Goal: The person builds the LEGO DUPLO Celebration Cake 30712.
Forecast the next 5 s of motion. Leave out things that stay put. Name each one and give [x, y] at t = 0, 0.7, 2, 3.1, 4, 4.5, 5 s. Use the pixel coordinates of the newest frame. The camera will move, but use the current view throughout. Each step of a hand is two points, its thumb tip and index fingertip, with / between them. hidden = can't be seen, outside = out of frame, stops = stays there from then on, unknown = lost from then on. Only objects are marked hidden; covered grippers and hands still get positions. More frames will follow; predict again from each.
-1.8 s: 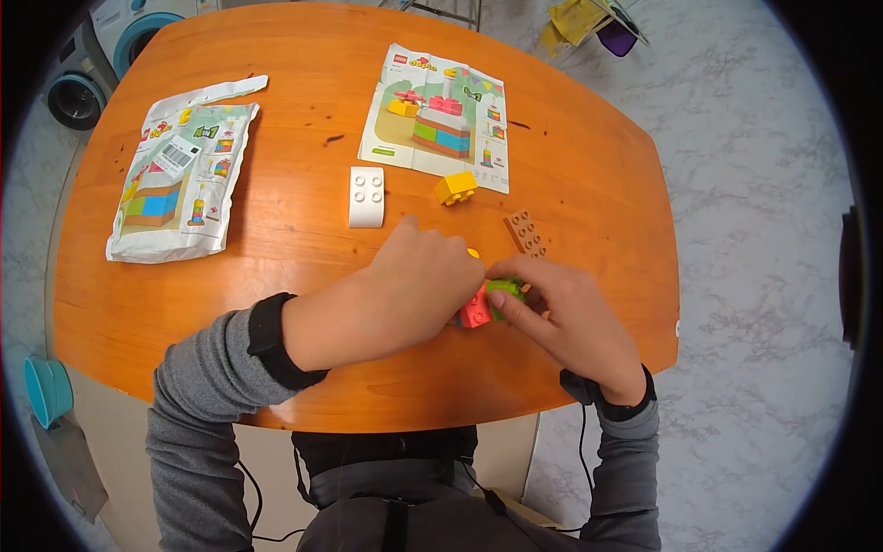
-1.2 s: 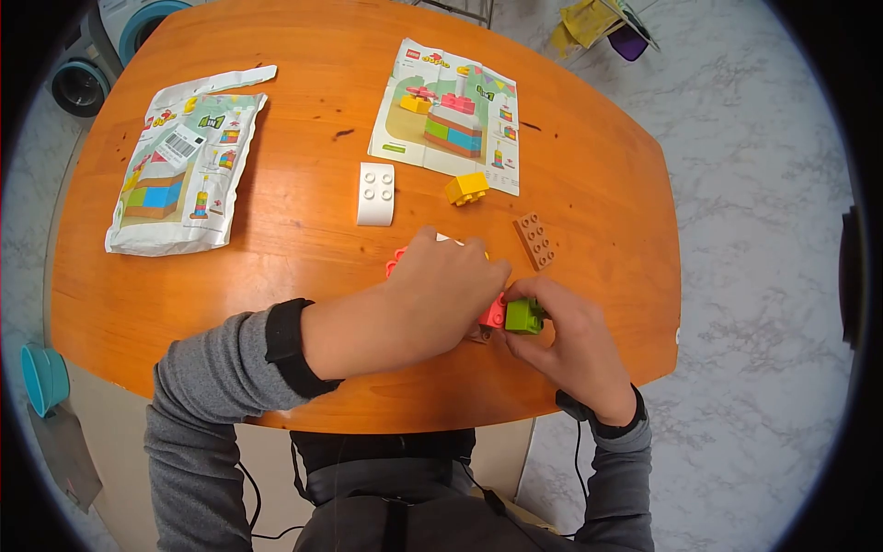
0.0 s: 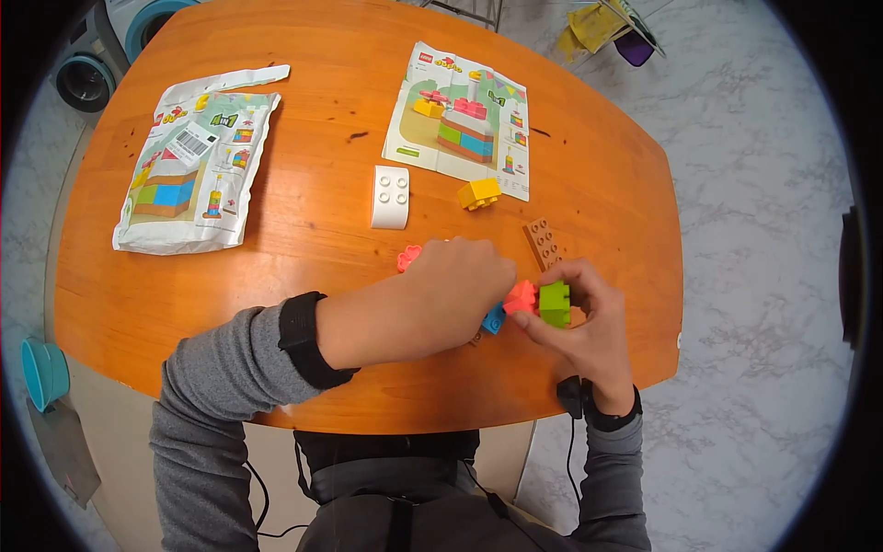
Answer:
green DUPLO brick: [555, 304] [576, 290] hidden [551, 279] [524, 293] [506, 300] [487, 307]
coral red square DUPLO brick: [520, 299] [541, 292] hidden [483, 301] stops
left hand: [479, 310]/[475, 291] [475, 317]/[483, 282] [479, 314]/[479, 282] [476, 317]/[468, 278] [471, 316]/[461, 278] [472, 314]/[458, 285] [461, 319]/[450, 287]
right hand: [512, 312]/[540, 281] [556, 296]/[541, 261] [487, 291]/[517, 285] [532, 300]/[513, 260] [508, 261]/[519, 292] [479, 300]/[508, 281] [478, 293]/[501, 276]

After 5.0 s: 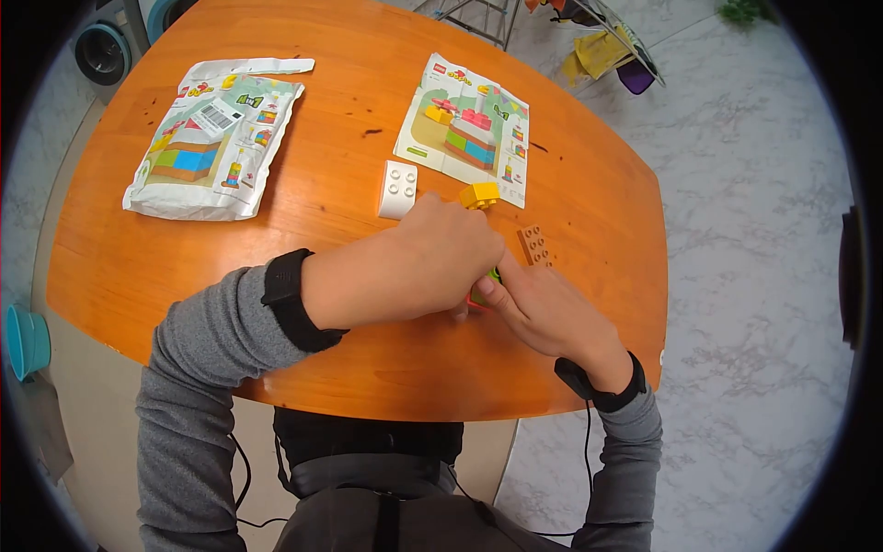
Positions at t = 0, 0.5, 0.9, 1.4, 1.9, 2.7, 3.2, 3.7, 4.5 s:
yellow DUPLO brick: [480, 196] [480, 196] [480, 196] [480, 196] [480, 196] [544, 278] [512, 286] [496, 299] [499, 289]
coral pink flower piece: hidden hidden hidden hidden hidden hidden [450, 246] [460, 257] [469, 255]
left hand: [456, 306]/[448, 273] [463, 244]/[459, 240] [465, 301]/[446, 271] [460, 302]/[436, 280] [455, 301]/[433, 284] [468, 303]/[438, 288] [449, 309]/[428, 289] [433, 286]/[458, 241] [496, 293]/[474, 249]
right hand: [474, 279]/[495, 270] [463, 291]/[494, 268] [464, 309]/[486, 269] [476, 312]/[482, 267] [480, 212]/[490, 167] [550, 303]/[535, 243] [513, 306]/[496, 240] [500, 318]/[503, 279] [498, 310]/[516, 250]

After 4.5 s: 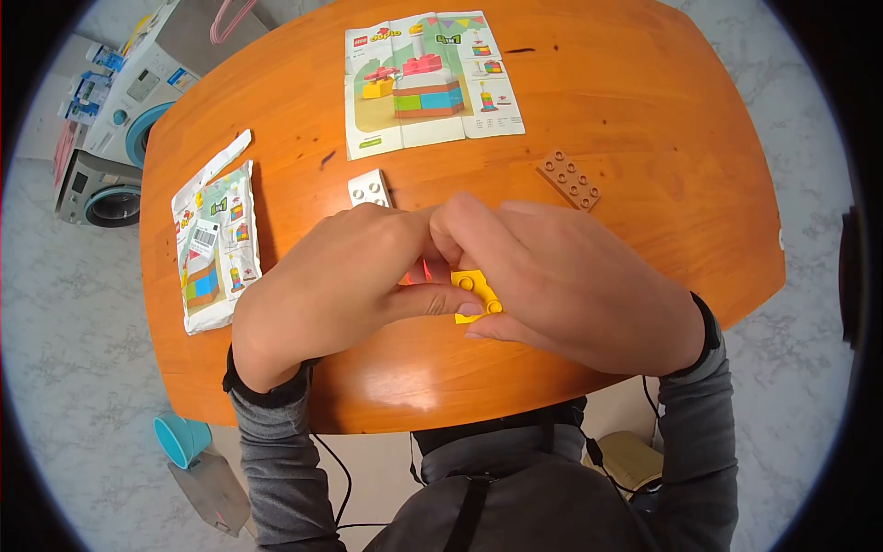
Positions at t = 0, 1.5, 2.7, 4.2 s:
white toy candle with yellow flame: [469, 228] [469, 228] [532, 257] [476, 301]
coral pink flower piece: [421, 273] [429, 287] [407, 230] [449, 248]
left hand: [467, 306]/[433, 256] [416, 297]/[436, 251] [427, 300]/[445, 247] [460, 319]/[460, 267]
right hand: [486, 318]/[464, 249] [548, 230]/[537, 181] [567, 280]/[556, 233] [526, 321]/[531, 313]

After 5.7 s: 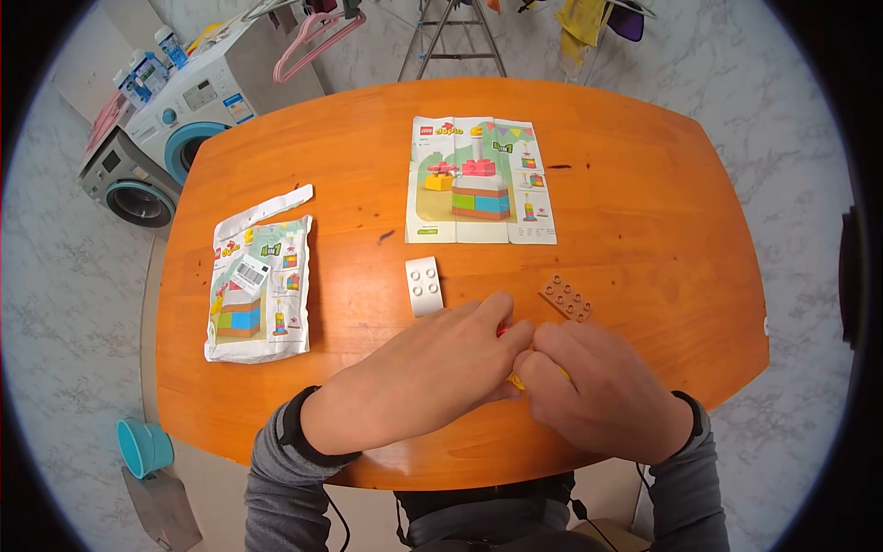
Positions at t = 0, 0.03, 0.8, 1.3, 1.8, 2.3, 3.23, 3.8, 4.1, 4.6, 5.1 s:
yellow DUPLO brick: [517, 379] [518, 378] [518, 279] [519, 267] stops
white toy candle with yellow flame: hidden hidden [532, 275] [528, 247] [524, 241] stops
coral pink flower piece: [502, 331] [501, 331] [476, 256] [462, 248] [445, 237] [459, 301] [511, 392] [533, 367] [535, 359] [546, 328] [553, 317]
brown 2x4 DUPLO plate: [566, 298] [566, 298] [572, 295] [569, 296] [557, 296] [556, 324] [538, 369] [547, 378] stops
left hand: [502, 377]/[501, 345] [502, 376]/[502, 343] [502, 300]/[501, 262] [510, 289]/[488, 265] [481, 282]/[491, 194] [470, 335]/[527, 224] [500, 405]/[525, 351] [533, 380]/[522, 366] [529, 373]/[511, 359] [404, 301]/[457, 264] [400, 303]/[428, 277]
right hand: [532, 380]/[541, 378] [533, 378]/[541, 374] [583, 309]/[587, 275] [584, 312]/[595, 286] [567, 318]/[570, 285] [575, 335]/[579, 315] [549, 377]/[551, 352] [524, 395]/[525, 347] [528, 381]/[533, 348] [545, 335]/[535, 310] [546, 341]/[540, 302]

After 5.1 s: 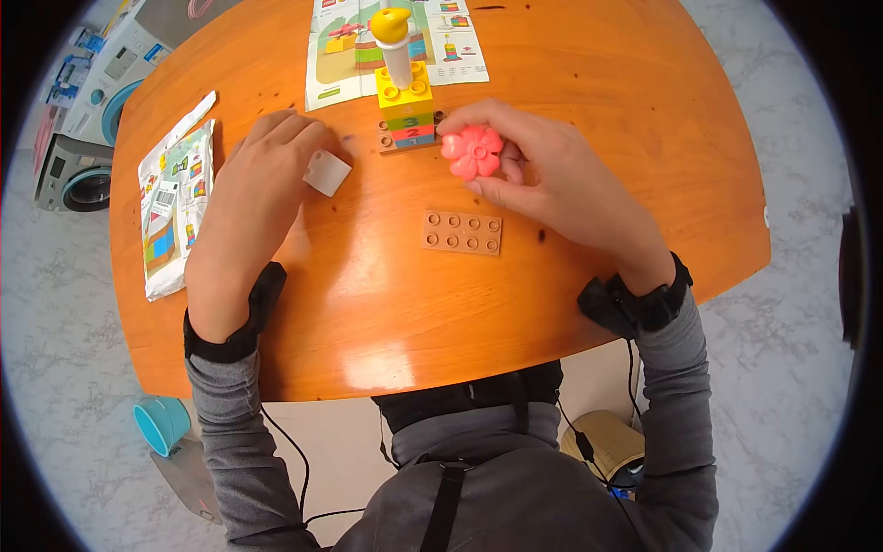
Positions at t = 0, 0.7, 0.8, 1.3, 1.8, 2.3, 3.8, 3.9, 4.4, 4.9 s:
coral pink flower piece: [473, 152] [496, 102] [496, 100] [494, 102] [516, 166] [469, 217] [497, 180] [525, 148] [508, 111] [506, 113]
white curved DUPLO brick: [324, 170] [470, 233] [480, 233] [489, 231] [480, 228] [456, 222] [473, 200] [499, 166] [499, 134] [494, 131]
left hand: [296, 176]/[321, 138] [429, 253]/[456, 202] [436, 251]/[464, 207] [448, 247]/[473, 203] [456, 239]/[471, 203] [409, 240]/[410, 204] [396, 176]/[356, 74] [409, 151]/[370, 46] [404, 129]/[372, 83] [407, 123]/[373, 73]
right hand: [470, 186]/[452, 133] [507, 82]/[465, 92] [505, 81]/[470, 94] [471, 122]/[467, 87] [511, 212]/[492, 136] [477, 251]/[460, 199] [482, 211]/[489, 156] [500, 180]/[514, 126] [489, 134]/[507, 95] [477, 131]/[511, 98]

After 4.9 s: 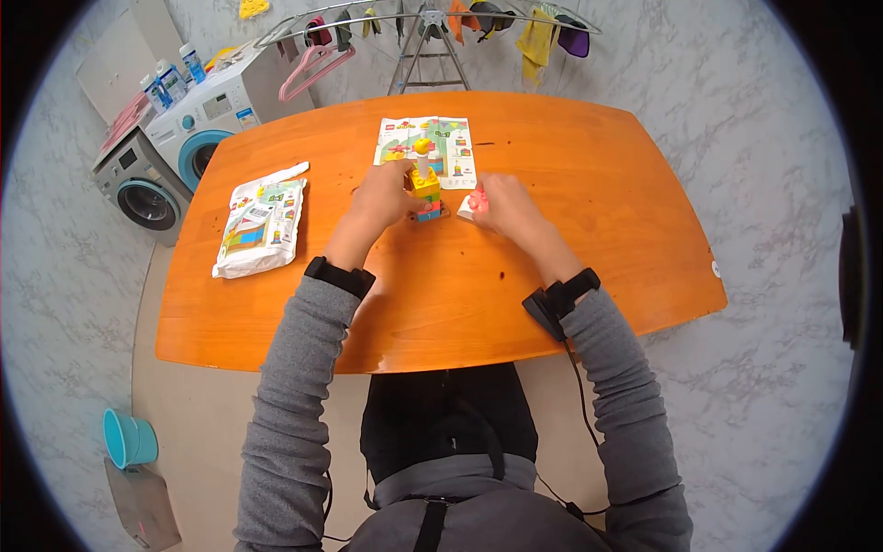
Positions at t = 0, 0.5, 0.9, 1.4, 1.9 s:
green DUPLO brick: [430, 197] [428, 197] [416, 169] hidden hidden
coral red square DUPLO brick: [430, 207] [430, 207] [416, 175] hidden hidden
blue DUPLO brick: [429, 215] [428, 215] [416, 180] hidden hidden
left hand: [426, 202]/[413, 173] [426, 208]/[408, 179] [352, 483]/[375, 470] [352, 457]/[362, 462] [341, 442]/[349, 441]
right hand: [464, 212]/[484, 194] [470, 227]/[476, 192] [478, 101]/[490, 60] [529, 48]/[535, 22] [554, 41]/[557, 32]

